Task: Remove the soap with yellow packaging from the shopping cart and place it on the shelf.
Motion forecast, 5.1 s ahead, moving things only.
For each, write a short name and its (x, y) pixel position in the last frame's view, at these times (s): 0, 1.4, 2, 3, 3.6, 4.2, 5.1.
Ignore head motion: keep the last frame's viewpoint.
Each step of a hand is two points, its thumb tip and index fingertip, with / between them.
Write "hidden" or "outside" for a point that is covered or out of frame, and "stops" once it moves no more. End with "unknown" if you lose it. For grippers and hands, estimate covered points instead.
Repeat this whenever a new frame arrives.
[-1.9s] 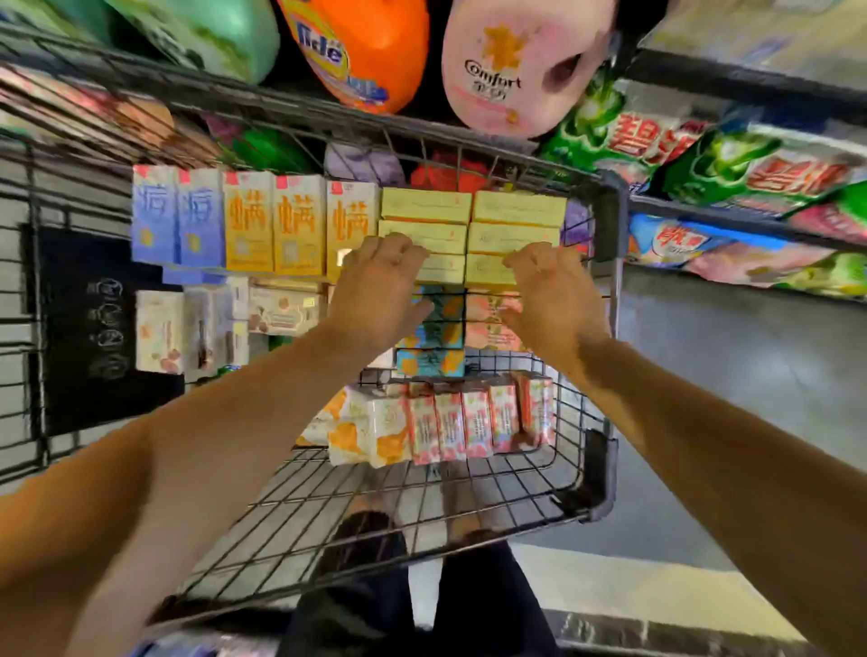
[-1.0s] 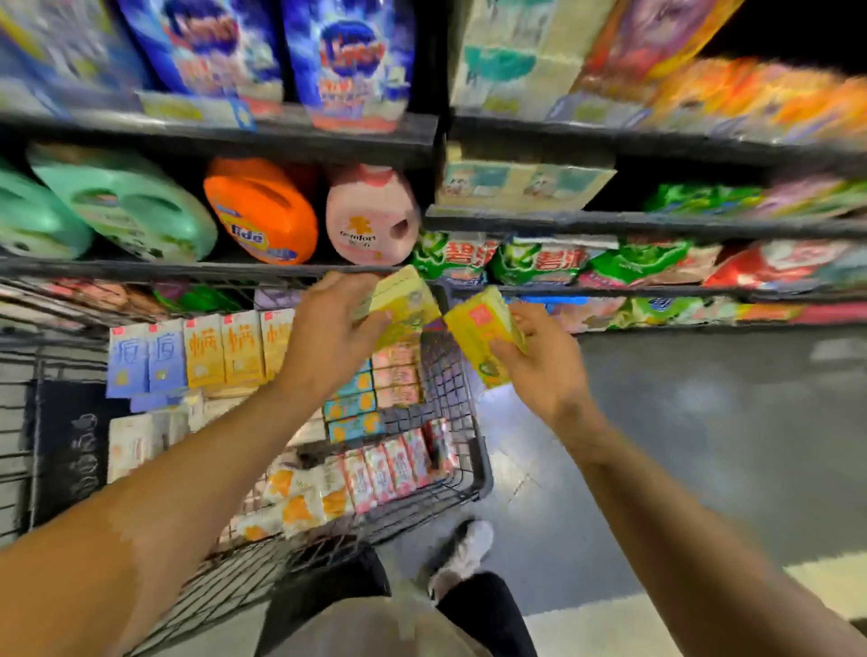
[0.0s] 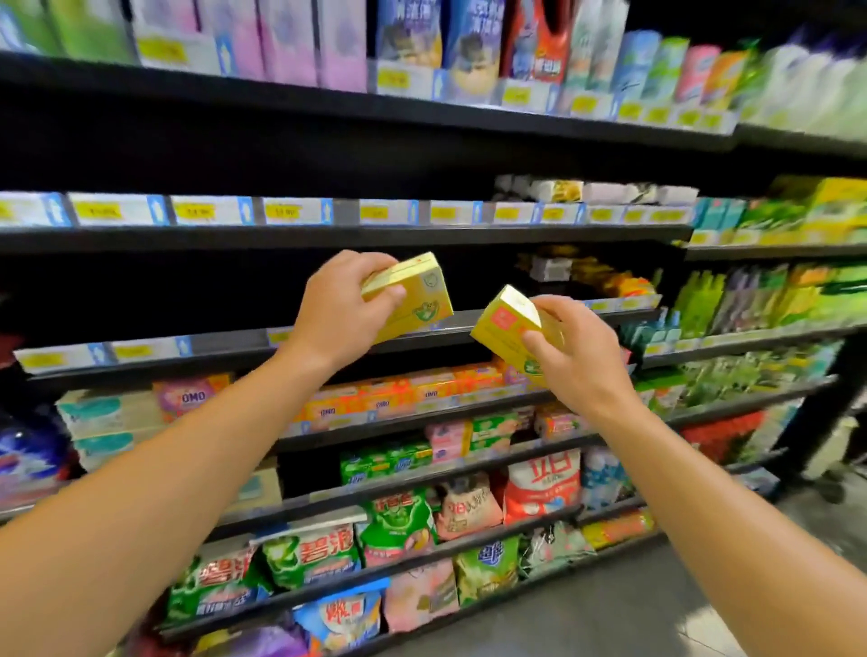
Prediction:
yellow soap box: (404, 297) (489, 205) (492, 200) hidden hidden hidden hidden
yellow soap box: (519, 332) (540, 241) (534, 243) (508, 186) (505, 200) (500, 201) (493, 200)
left hand: (399, 282)/(398, 262) (489, 196)/(486, 181) (491, 193)/(491, 178) (502, 183)/(497, 157) (500, 193)/(497, 184) (503, 192)/(496, 180) (496, 192)/(485, 183)
right hand: (525, 330)/(528, 300) (548, 240)/(540, 217) (541, 241)/(533, 216) (521, 280)/(534, 228) stops

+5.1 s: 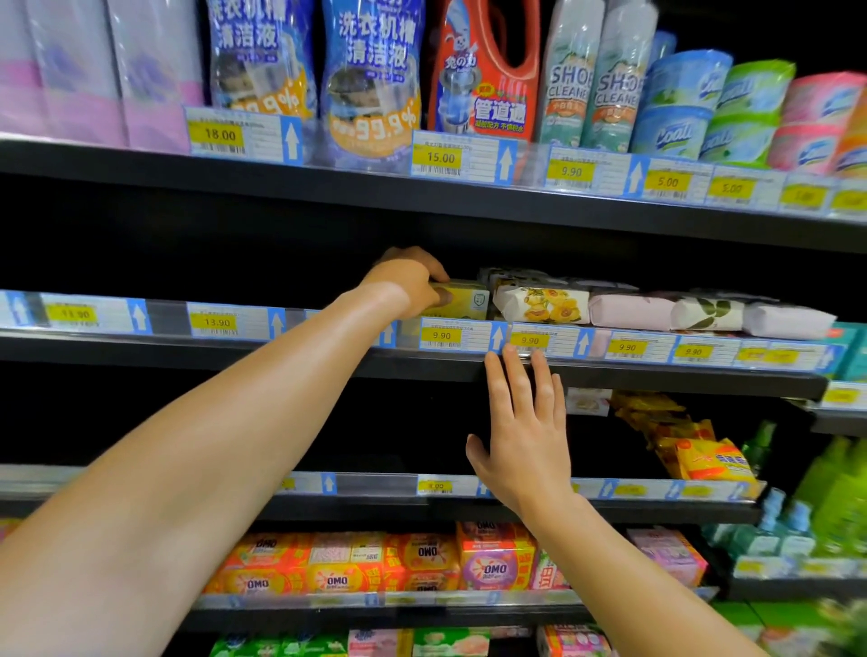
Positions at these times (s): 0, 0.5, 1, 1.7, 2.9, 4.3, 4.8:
left hand: (449, 291)/(444, 275) (435, 333)/(430, 299) outside unknown
right hand: (472, 437)/(499, 356) (446, 434)/(482, 358) outside unknown

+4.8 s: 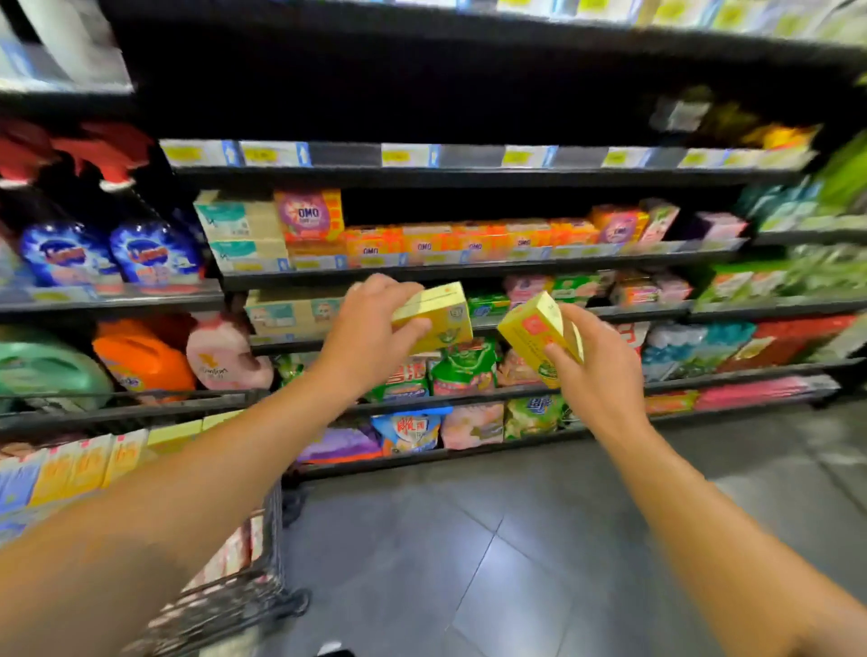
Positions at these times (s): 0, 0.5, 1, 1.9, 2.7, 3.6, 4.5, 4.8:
yellow soap box: (432, 317) (618, 120) outside outside outside outside outside hidden
yellow soap box: (540, 337) (711, 169) (712, 61) (702, 62) (688, 68) (696, 63) outside outside
left hand: (422, 318)/(418, 283) (618, 117)/(609, 92) outside outside outside outside outside outside
right hand: (547, 345)/(556, 303) (727, 178)/(735, 132) (727, 63)/(737, 15) (712, 67)/(715, 25) (697, 72)/(700, 30) (706, 63)/(709, 21) (657, 104)/(693, 32) (653, 104)/(691, 35)

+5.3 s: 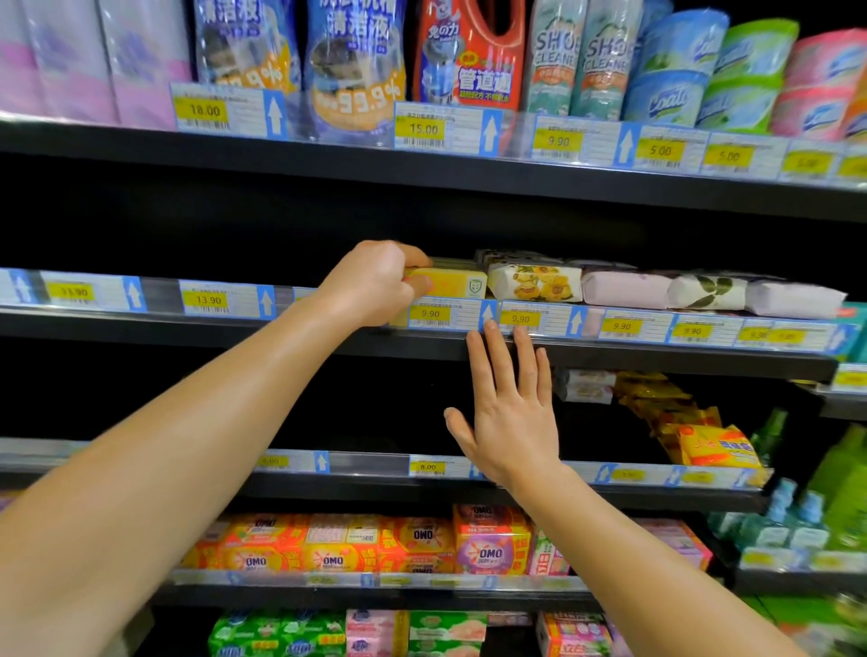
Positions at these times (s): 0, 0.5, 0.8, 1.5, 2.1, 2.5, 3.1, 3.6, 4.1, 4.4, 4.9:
left hand: (430, 276)/(427, 255) (425, 270)/(428, 255) (439, 278)/(436, 258) (437, 273)/(438, 254) (425, 309)/(419, 271) (339, 538)/(342, 457) unknown
right hand: (452, 405)/(479, 331) (454, 403)/(479, 331) (450, 402)/(478, 332) (452, 409)/(482, 332) (438, 414)/(476, 339) (365, 589)/(410, 483) unknown

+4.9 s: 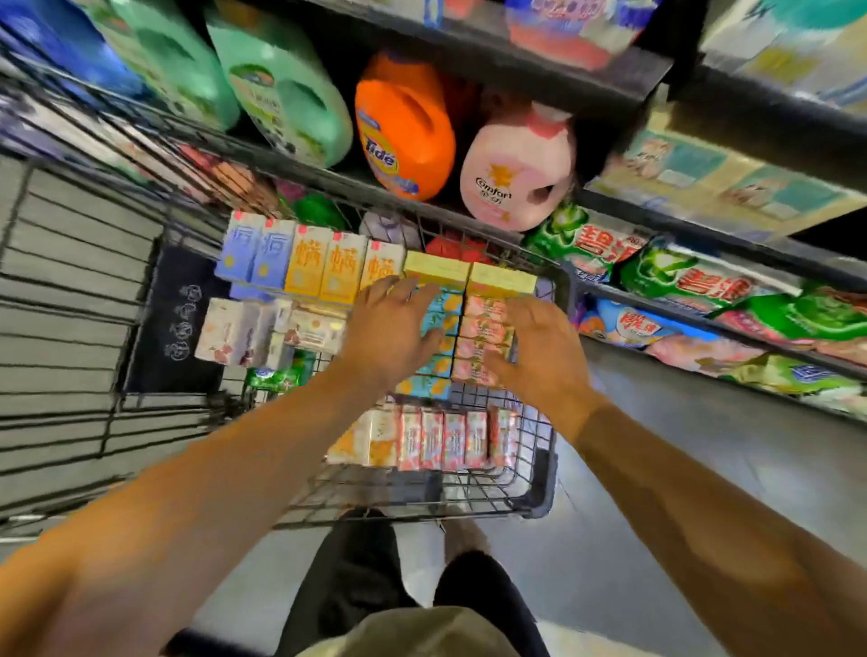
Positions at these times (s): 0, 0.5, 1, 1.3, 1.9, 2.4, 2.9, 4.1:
yellow soap box: (436, 270) (436, 270) (445, 277) (467, 282) outside hidden hidden hidden
yellow soap box: (501, 280) (501, 280) (496, 291) (535, 302) outside hidden hidden hidden
left hand: (438, 326)/(431, 280) (441, 288)/(442, 255) (436, 292)/(439, 263) (456, 301)/(454, 265) outside unknown
right hand: (486, 352)/(509, 298) (481, 308)/(502, 268) (496, 310)/(510, 290) (539, 315)/(555, 299) outside unknown

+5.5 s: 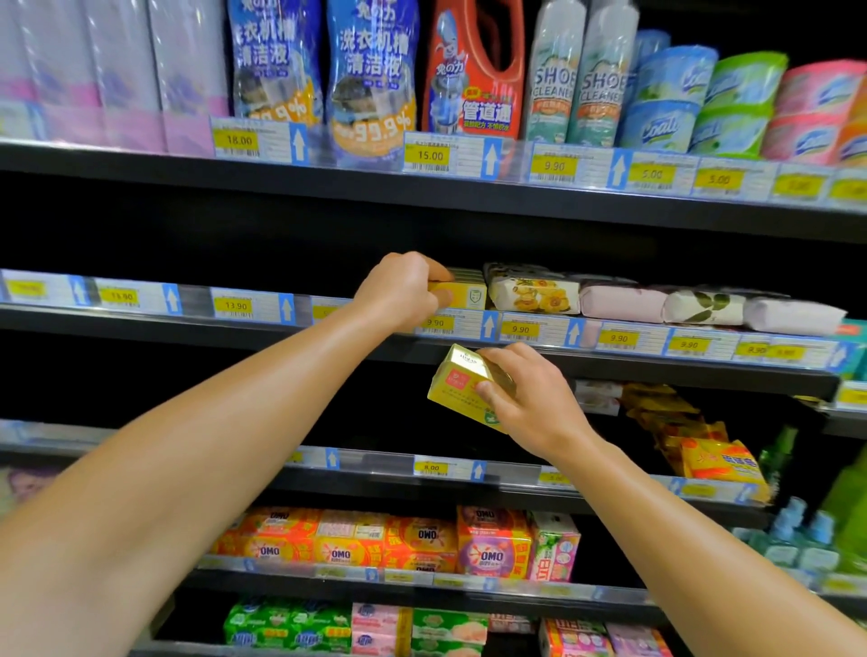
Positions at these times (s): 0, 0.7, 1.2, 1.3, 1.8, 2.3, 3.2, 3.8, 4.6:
yellow soap box: (473, 387) (472, 392) (484, 368) (476, 359) (444, 264) (455, 284) (448, 295) (445, 296) (453, 296)
left hand: (450, 290)/(447, 271) (451, 286)/(452, 268) (472, 357)/(484, 321) (461, 347)/(475, 312) (409, 266)/(415, 231) (432, 267)/(439, 243) (435, 284)/(450, 273) (445, 285)/(454, 271) (449, 288)/(418, 256)
right hand: (477, 377)/(477, 343) (476, 385)/(475, 350) (477, 365)/(486, 303) (468, 356)/(480, 293) (461, 422)/(481, 345) stops

